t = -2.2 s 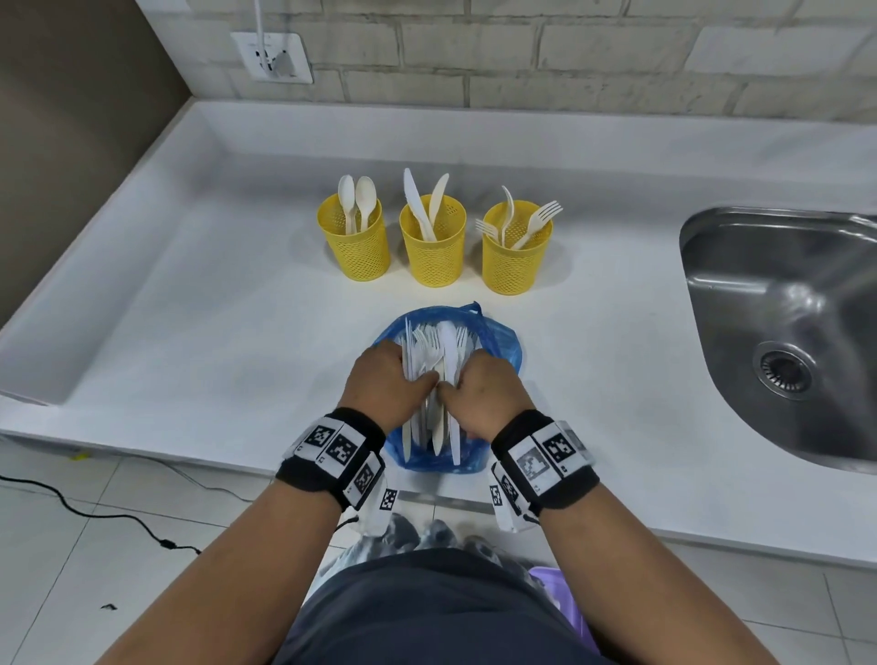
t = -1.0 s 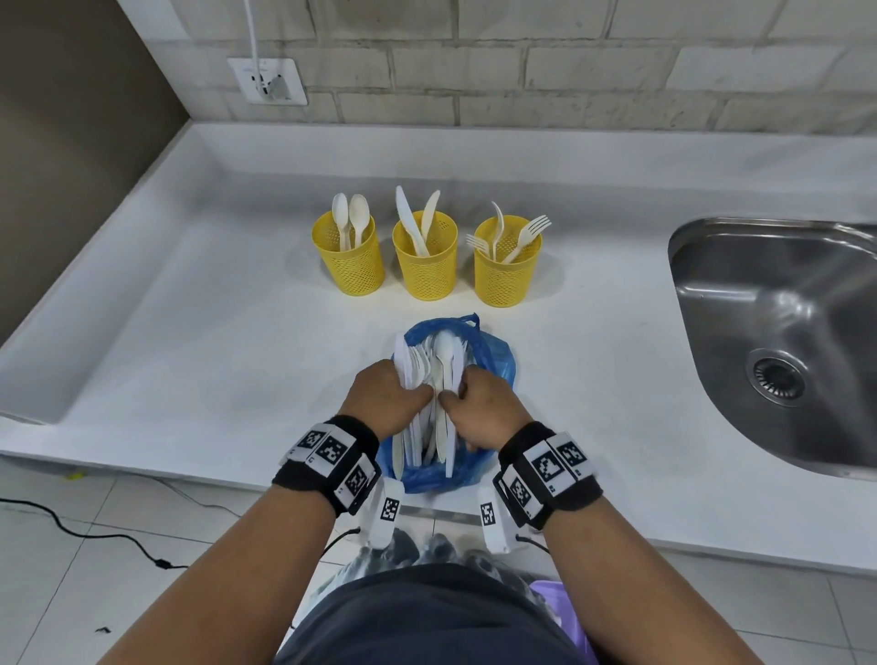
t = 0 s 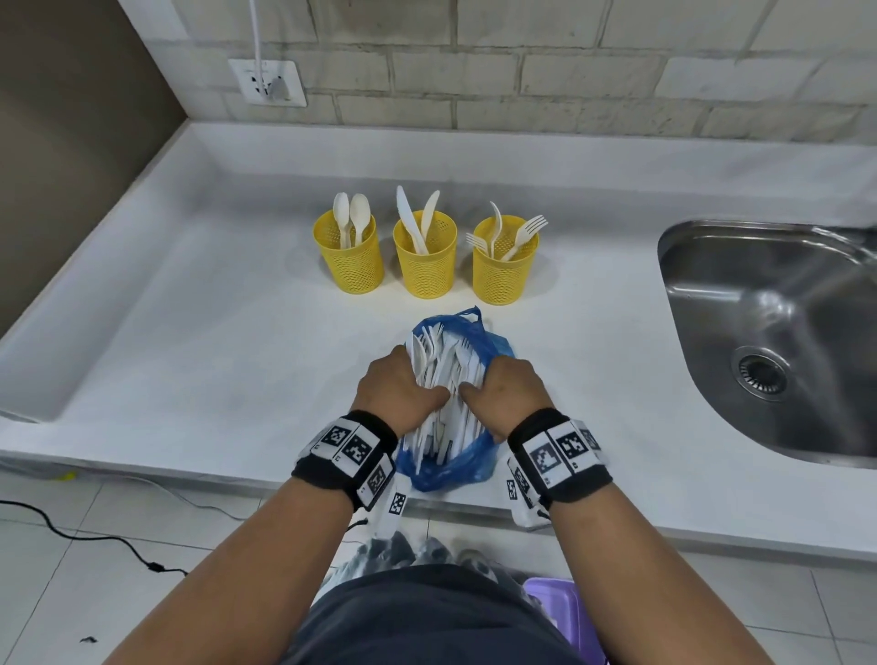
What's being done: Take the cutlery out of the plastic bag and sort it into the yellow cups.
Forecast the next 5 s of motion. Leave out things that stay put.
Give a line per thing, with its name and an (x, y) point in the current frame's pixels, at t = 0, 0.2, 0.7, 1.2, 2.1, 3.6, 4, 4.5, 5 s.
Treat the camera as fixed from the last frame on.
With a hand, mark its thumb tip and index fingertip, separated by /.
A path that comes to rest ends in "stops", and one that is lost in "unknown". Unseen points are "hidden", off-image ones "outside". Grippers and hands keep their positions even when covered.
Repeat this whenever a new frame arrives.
bunch of mixed white plastic cutlery: (441, 377) (440, 371) (436, 375) (424, 368) (459, 320) hidden (449, 281) (469, 288) (481, 286)
left hand: (446, 392)/(422, 373) (442, 382)/(433, 364) (444, 400)/(450, 392) (448, 380)/(449, 378) (486, 351)/(475, 308) (466, 330)/(459, 318) (500, 290)/(492, 261) (521, 308)/(509, 274) (531, 311)/(529, 288)
right hand: (463, 381)/(482, 398) (471, 370)/(483, 363) (466, 388)/(475, 375) (461, 388)/(475, 386) (476, 314)/(475, 299) (426, 302)/(420, 274) (467, 314)/(499, 249) (457, 338)/(460, 296) (454, 350)/(474, 280)

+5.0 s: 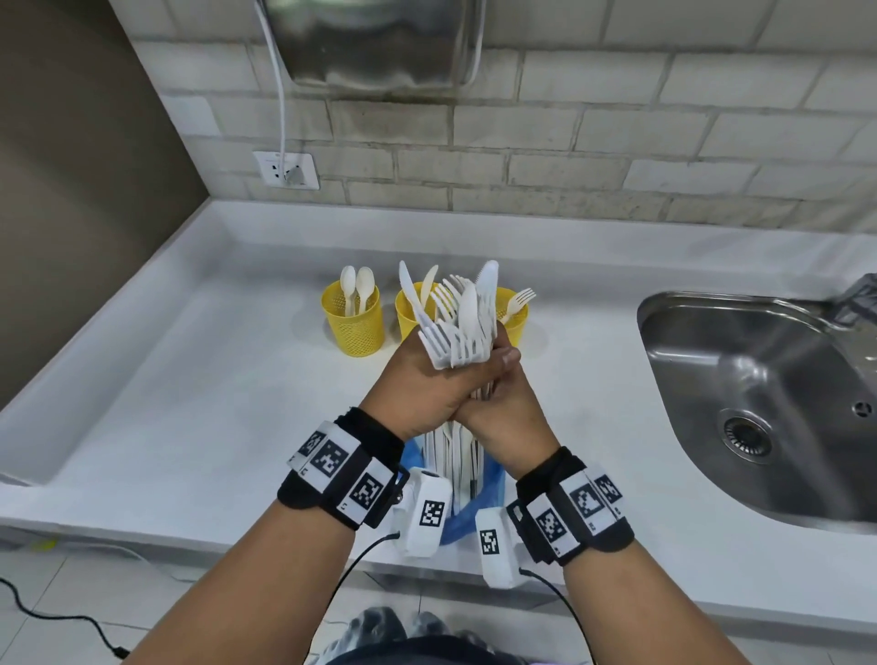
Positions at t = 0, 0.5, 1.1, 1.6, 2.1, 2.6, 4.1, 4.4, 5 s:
bunch of mixed white plastic cutlery: (460, 333) (441, 332) (425, 325) (370, 289) (324, 292) (318, 262) (301, 269) (304, 263) (300, 248)
bunch of white plastic forks: hidden hidden hidden hidden hidden hidden (347, 228) (383, 204) (337, 246)
left hand: (506, 355)/(503, 335) (489, 339)/(486, 326) (478, 349)/(472, 316) (398, 306)/(405, 290) (359, 323)/(368, 296) (339, 283)/(348, 264) (320, 291)/(319, 285) (320, 290)/(322, 284) (324, 274)/(325, 275)
right hand: (436, 392)/(454, 328) (483, 363)/(441, 356) (446, 313)/(427, 301) (425, 300)/(393, 288) (357, 266)/(353, 248) (356, 236)/(358, 212) (366, 193)/(348, 215) (397, 172)/(383, 190) (291, 257)/(309, 279)

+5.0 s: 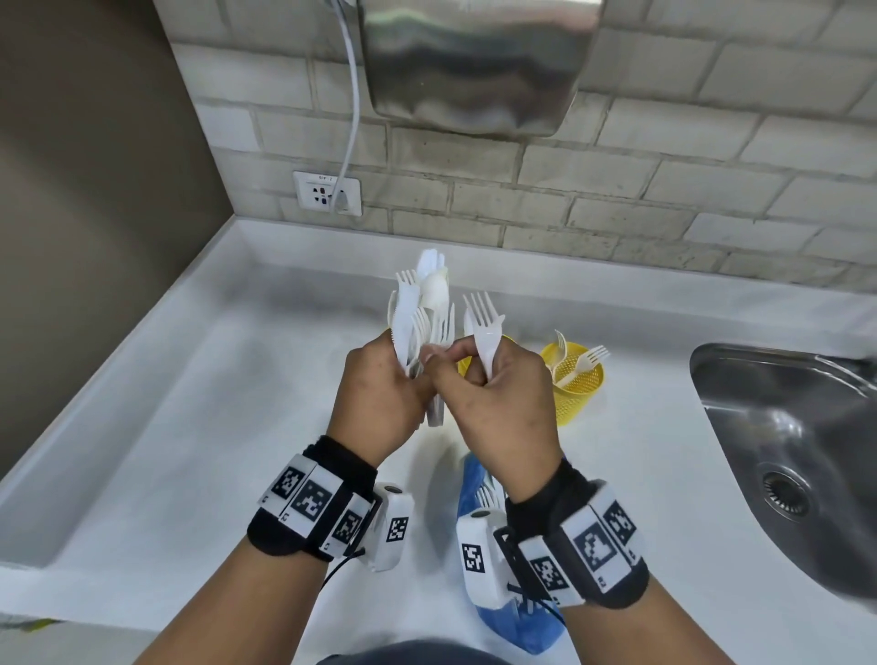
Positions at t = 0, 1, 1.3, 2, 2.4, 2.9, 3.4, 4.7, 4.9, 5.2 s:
bunch of mixed white plastic cutlery: (422, 329) (442, 336) (422, 344) (401, 358) (392, 360) (405, 360) (401, 369) (472, 362) (496, 374) (532, 376)
bunch of white plastic forks: (485, 340) (511, 315) (487, 325) (536, 331) (460, 362) (481, 352) (479, 340) (655, 295) (673, 317) (691, 332)
left hand: (446, 359)/(450, 362) (455, 369)/(450, 373) (438, 376)/(433, 385) (418, 388)/(412, 386) (407, 388)/(412, 395) (410, 390)/(412, 382) (415, 403)/(416, 367) (505, 367)/(514, 375) (535, 376)/(553, 387) (569, 379)/(579, 389)
right hand: (431, 348)/(447, 373) (492, 315)/(471, 350) (464, 319)/(445, 342) (549, 301)/(504, 318) (399, 376)/(414, 392) (450, 341)/(442, 341) (443, 341)/(438, 305) (623, 264)/(616, 258) (606, 289)/(607, 281) (639, 313)/(621, 343)

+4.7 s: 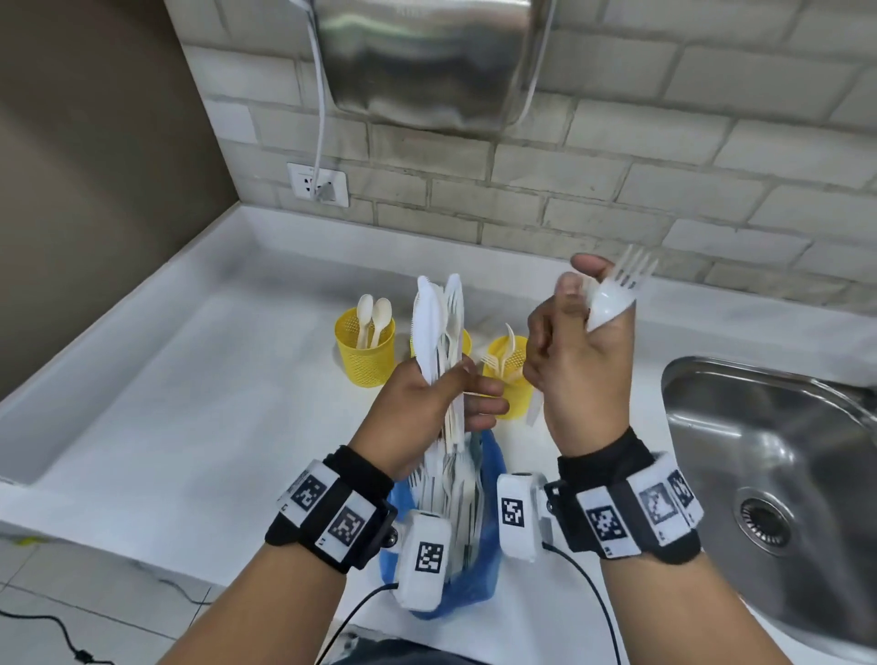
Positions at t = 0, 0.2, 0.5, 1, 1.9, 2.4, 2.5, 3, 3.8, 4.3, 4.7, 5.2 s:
bunch of mixed white plastic cutlery: (441, 357) (461, 369) (495, 375) (561, 377) (604, 376) (605, 382) (605, 382) (577, 394) (515, 386) (446, 374) (399, 388) (380, 390)
bunch of white plastic forks: (606, 304) (613, 325) (644, 344) (680, 375) (738, 349) (871, 359) (864, 357) (727, 332) (688, 311) (702, 335) (423, 345) (422, 341)
left hand: (471, 364)/(481, 374) (498, 375)/(514, 387) (530, 381)/(541, 393) (568, 407)/(575, 392) (616, 407)/(610, 385) (592, 414)/(584, 402) (589, 411)/(581, 402) (543, 422)/(558, 379) (492, 410)/(498, 374) (419, 402)/(427, 371) (371, 414)/(380, 381) (352, 413)/(367, 374)
right hand: (575, 272)/(574, 267) (548, 292)/(557, 287) (596, 322)/(576, 349) (598, 382)/(608, 382) (688, 343)/(670, 349) (835, 345)/(817, 337) (817, 348)/(806, 343) (668, 346)/(656, 342) (629, 303)/(619, 335) (668, 287)/(654, 291) (400, 378)/(421, 374) (403, 352)/(417, 352)

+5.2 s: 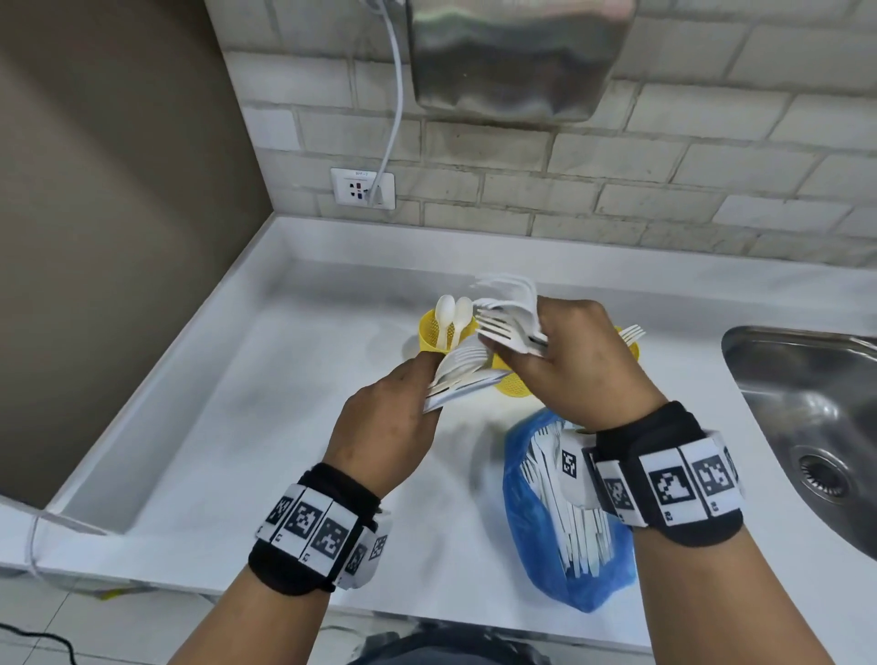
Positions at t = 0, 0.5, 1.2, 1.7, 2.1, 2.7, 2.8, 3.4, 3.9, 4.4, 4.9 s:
bunch of mixed white plastic cutlery: (459, 376) (445, 384) (453, 372) (468, 379) (471, 342) (572, 355) (582, 356) (620, 372) (633, 363) (600, 328) (646, 365)
bunch of white plastic forks: (513, 321) (483, 347) (531, 304) (579, 284) (742, 287) (695, 249) (706, 255) (849, 287) (808, 317) (850, 337) (767, 341)
left hand: (432, 400)/(445, 360) (427, 403)/(433, 379) (435, 394)/(435, 354) (453, 398)/(459, 350) (482, 365)/(499, 365) (604, 378)/(602, 391) (620, 376)/(603, 393) (665, 343)/(694, 359) (682, 345)/(697, 355) (633, 333)/(653, 332) (677, 374)/(683, 376)
right hand: (494, 333)/(506, 333) (482, 364)/(502, 372) (489, 316)/(499, 333) (519, 284)/(522, 329) (721, 238)/(704, 267) (626, 269)/(635, 287) (643, 273)/(647, 296) (765, 264)/(741, 315) (751, 290)/(747, 323) (800, 308)/(799, 344) (713, 322)/(716, 348)

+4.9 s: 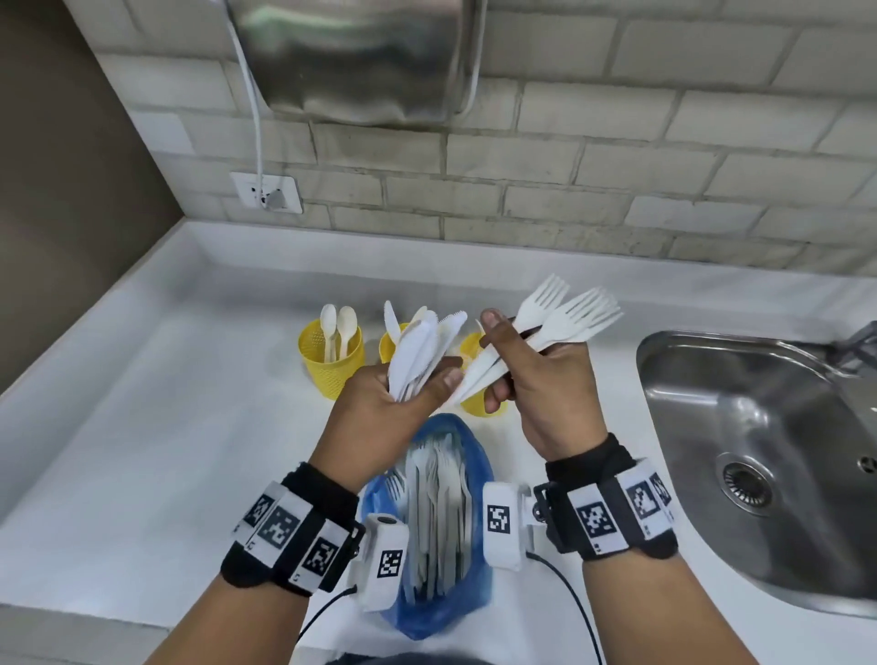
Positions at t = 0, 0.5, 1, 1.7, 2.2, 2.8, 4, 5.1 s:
bunch of mixed white plastic cutlery: (419, 361) (406, 351) (343, 328) (343, 335) (363, 326) (367, 317) (350, 331) (350, 341)
bunch of white plastic forks: (537, 337) (509, 328) (529, 304) (481, 340) (465, 335) hidden hidden hidden
white plastic knife: hidden hidden hidden hidden hidden hidden (387, 300) (407, 298)
left hand: (450, 371)/(457, 372) (435, 370)/(438, 369) (366, 338)/(380, 336) (367, 344)/(382, 348) (388, 333)/(404, 336) (395, 325)/(402, 343) (371, 334)/(397, 338) (374, 341)/(400, 348)
right hand: (488, 317)/(490, 344) (458, 326)/(452, 339) (496, 291)/(492, 307) (450, 342)/(465, 356) (456, 337)/(465, 321) (416, 297)/(406, 278) (384, 295)/(404, 302) (407, 287)/(398, 308)

